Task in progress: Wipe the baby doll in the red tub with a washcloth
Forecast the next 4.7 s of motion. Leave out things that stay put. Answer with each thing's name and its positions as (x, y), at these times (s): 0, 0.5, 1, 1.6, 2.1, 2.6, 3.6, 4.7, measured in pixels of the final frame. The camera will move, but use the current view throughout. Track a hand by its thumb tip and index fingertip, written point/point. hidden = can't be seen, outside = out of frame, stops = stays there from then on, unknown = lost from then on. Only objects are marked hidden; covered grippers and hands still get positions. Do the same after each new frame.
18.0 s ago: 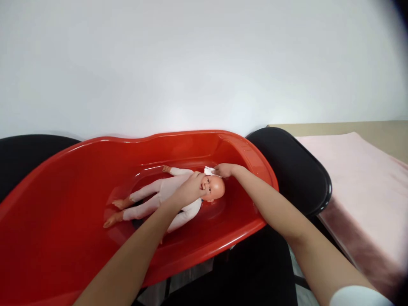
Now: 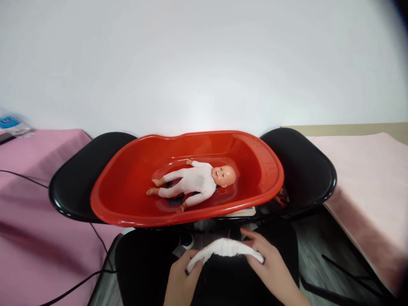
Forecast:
baby doll in white bodysuit: (194, 181) (194, 181) (194, 180) (194, 180) (196, 174) (196, 170) stops
white washcloth: (225, 248) (215, 209) (229, 167) (223, 173) (218, 172) (199, 171) (201, 167) (201, 167)
left hand: (204, 259)/(204, 261) (203, 229)/(211, 212) unknown
right hand: (245, 252)/(244, 256) (214, 218)/(211, 202) (232, 157)/(229, 155) (221, 165)/(218, 166) (219, 165)/(215, 164) (204, 182)/(195, 186) (204, 191)/(199, 192) (199, 187)/(196, 188)

